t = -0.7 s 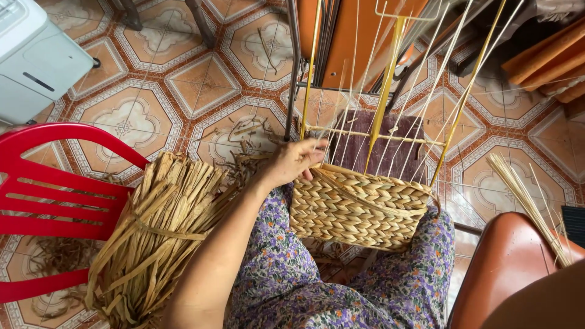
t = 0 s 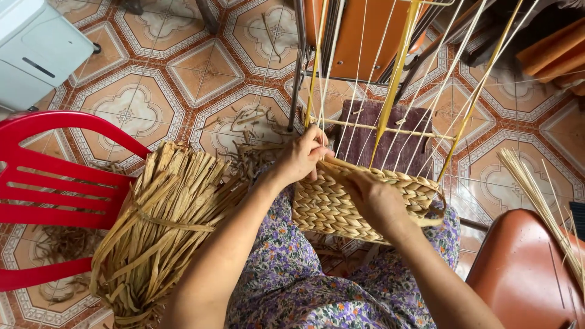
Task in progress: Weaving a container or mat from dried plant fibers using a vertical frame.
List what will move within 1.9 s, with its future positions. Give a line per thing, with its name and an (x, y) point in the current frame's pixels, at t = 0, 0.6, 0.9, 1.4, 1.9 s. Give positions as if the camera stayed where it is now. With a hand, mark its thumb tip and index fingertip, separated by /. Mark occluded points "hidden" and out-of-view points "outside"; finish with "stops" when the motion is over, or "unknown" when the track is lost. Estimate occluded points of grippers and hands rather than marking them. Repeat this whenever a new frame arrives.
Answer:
dried plant fiber strand: (367, 176) (403, 184) (403, 180) (388, 154) (393, 161)
left hand: (326, 146)/(322, 145) (327, 160)/(334, 161) (331, 167)/(335, 165) (328, 156)/(326, 153) (328, 158)/(328, 153)
right hand: (341, 187)/(346, 184) (339, 164)/(344, 164) (342, 160)/(343, 159) (348, 154)/(349, 144) (376, 143)/(377, 142)

